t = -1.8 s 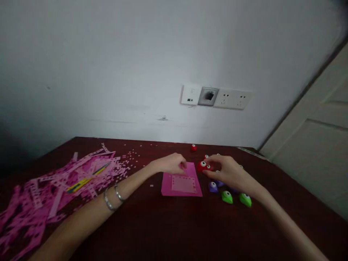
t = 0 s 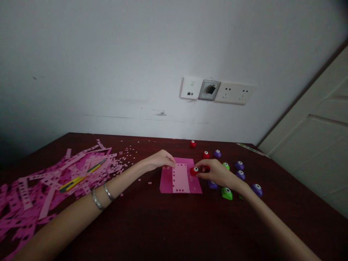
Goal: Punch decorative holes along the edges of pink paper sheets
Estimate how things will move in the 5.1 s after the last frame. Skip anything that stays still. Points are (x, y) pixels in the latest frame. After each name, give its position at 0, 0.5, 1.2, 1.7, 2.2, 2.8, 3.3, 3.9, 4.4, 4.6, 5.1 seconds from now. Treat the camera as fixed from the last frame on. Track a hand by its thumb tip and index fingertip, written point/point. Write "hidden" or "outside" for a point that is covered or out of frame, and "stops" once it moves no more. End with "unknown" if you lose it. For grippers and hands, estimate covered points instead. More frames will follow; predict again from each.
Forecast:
small pink paper with punched edges: (181, 178) (182, 178) (184, 180) (186, 186) (185, 188) (185, 187) (184, 187) (185, 187) (186, 190) stops
red craft punch: (194, 171) (192, 170) (191, 171) (189, 175) (188, 175) (189, 176) (189, 176) (189, 177) (188, 176) (187, 176) (190, 177)
left hand: (175, 167)/(176, 167) (177, 168)/(177, 168) (179, 170)/(179, 169) (180, 174)/(180, 174) (182, 176)/(179, 168) (188, 169)/(182, 174) (192, 178)/(184, 177) (192, 176)/(183, 176) (182, 180)/(180, 178) (183, 188)/(179, 179) (183, 189)/(179, 179)
right hand: (198, 174)/(194, 171) (196, 173)/(191, 169) (194, 174)/(191, 171) (192, 178)/(189, 174) (192, 179)/(190, 172) (187, 173)/(195, 179) (185, 176)/(193, 181) (185, 177)/(192, 181) (191, 172)/(194, 174) (193, 179)/(186, 171) (194, 180)/(189, 177)

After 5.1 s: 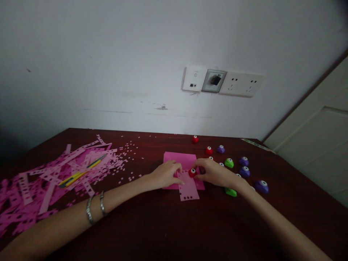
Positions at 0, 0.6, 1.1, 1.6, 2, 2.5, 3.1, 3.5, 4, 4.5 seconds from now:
small pink paper with punched edges: (188, 186) (184, 181) (184, 180) (184, 180) (184, 178) (181, 176) (178, 176) stops
red craft punch: (192, 173) (194, 171) (193, 169) (194, 169) (194, 168) (207, 158) (234, 152) (232, 154) stops
left hand: (185, 185)/(181, 175) (186, 169)/(181, 170) (186, 168)/(179, 171) (185, 168)/(179, 171) (183, 168)/(179, 171) (181, 165)/(177, 169) (178, 166)/(176, 162) (182, 151)/(181, 149) (194, 143)/(193, 136) (196, 140)/(195, 137)
right hand: (197, 177)/(192, 173) (198, 175)/(193, 172) (198, 173)/(193, 168) (198, 172)/(194, 167) (199, 171)/(195, 167) (210, 161)/(208, 157) (233, 153)/(236, 152) (231, 155)/(234, 154) (234, 150)/(234, 149) (232, 149)/(229, 148)

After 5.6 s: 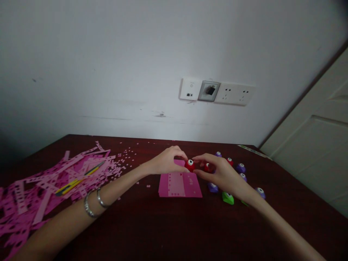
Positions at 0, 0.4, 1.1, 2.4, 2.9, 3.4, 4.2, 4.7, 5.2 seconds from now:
small pink paper with punched edges: (176, 184) (176, 184) (176, 183) (181, 180) (183, 183) stops
red craft punch: (190, 165) (191, 173) (191, 178) (190, 175) (189, 178) stops
left hand: (189, 172)/(189, 164) (186, 177)/(185, 169) (173, 175)/(172, 172) (178, 171)/(178, 171) (181, 175)/(178, 168) (180, 184)/(176, 176) (188, 173)/(180, 177) (189, 181)/(184, 181) (188, 181)/(183, 181)
right hand: (197, 171)/(192, 162) (195, 177)/(192, 172) (197, 182)/(193, 178) (195, 178)/(191, 175) (194, 182)/(190, 178) (192, 182)/(190, 179) (189, 178)/(194, 184) (190, 179)/(191, 183) (186, 181)/(186, 181)

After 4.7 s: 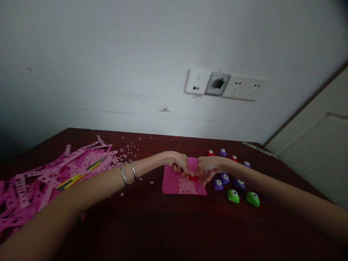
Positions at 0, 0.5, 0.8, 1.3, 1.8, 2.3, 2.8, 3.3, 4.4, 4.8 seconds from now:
small pink paper with punched edges: (187, 183) (187, 183) (187, 183) (186, 181) (186, 170) (186, 168) (185, 165) (183, 163) (192, 148) (196, 155)
red craft punch: (193, 178) (194, 177) (193, 177) (193, 176) (194, 167) (196, 165) (201, 161) (205, 165) (210, 172) (210, 172)
left hand: (194, 179)/(188, 178) (193, 179)/(188, 177) (193, 177)/(186, 177) (183, 170)/(181, 166) (185, 164)/(181, 164) (185, 164)/(180, 166) (183, 162)/(180, 164) (182, 161)/(179, 163) (185, 151)/(186, 152) (187, 161)/(191, 159)
right hand: (195, 176)/(196, 180) (191, 178)/(191, 178) (193, 179)/(199, 183) (200, 180)/(194, 172) (198, 172)/(194, 167) (200, 169)/(195, 163) (204, 165)/(202, 160) (208, 168)/(207, 165) (207, 154)/(205, 163) (206, 159)/(203, 164)

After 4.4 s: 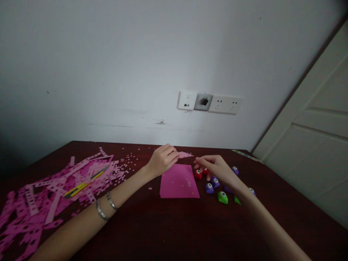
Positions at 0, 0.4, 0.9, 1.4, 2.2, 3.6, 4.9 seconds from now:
small pink paper with punched edges: (184, 155) (187, 161) (182, 156) (185, 157) (187, 158) (184, 165) (187, 166)
left hand: (178, 157)/(180, 158) (180, 166)/(184, 164) (190, 166)/(189, 167) (189, 169)/(189, 170) (189, 168)/(190, 171) (188, 170)/(185, 175) (186, 176)/(189, 179)
right hand: (196, 159)/(195, 167) (195, 163)/(193, 167) (191, 167)/(188, 170) (191, 169)/(189, 173) (192, 170)/(190, 174) (194, 176)/(193, 182) (192, 176)/(191, 183)

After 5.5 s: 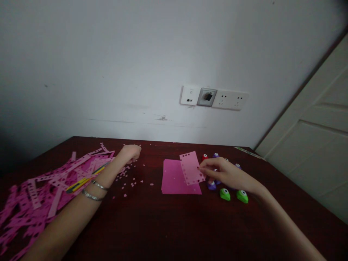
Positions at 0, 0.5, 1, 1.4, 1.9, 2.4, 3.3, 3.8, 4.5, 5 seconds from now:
small pink paper with punched edges: (191, 168) (190, 172) (184, 188) (182, 196) (184, 184) (191, 176) (181, 174) (193, 176) (188, 164) (186, 162)
left hand: (143, 160)/(142, 160) (179, 156)/(181, 157) (185, 175)/(186, 178) (182, 182)/(184, 185) (184, 170)/(186, 169) (191, 169)/(191, 169) (169, 170)/(170, 171) unknown
right hand: (200, 170)/(202, 177) (201, 173)/(200, 179) (195, 172)/(193, 177) (193, 181)/(194, 187) (195, 176)/(194, 181) (193, 168)/(192, 173) (194, 169)/(192, 176) (202, 167)/(200, 173) (206, 165)/(201, 167) (206, 159)/(199, 154)

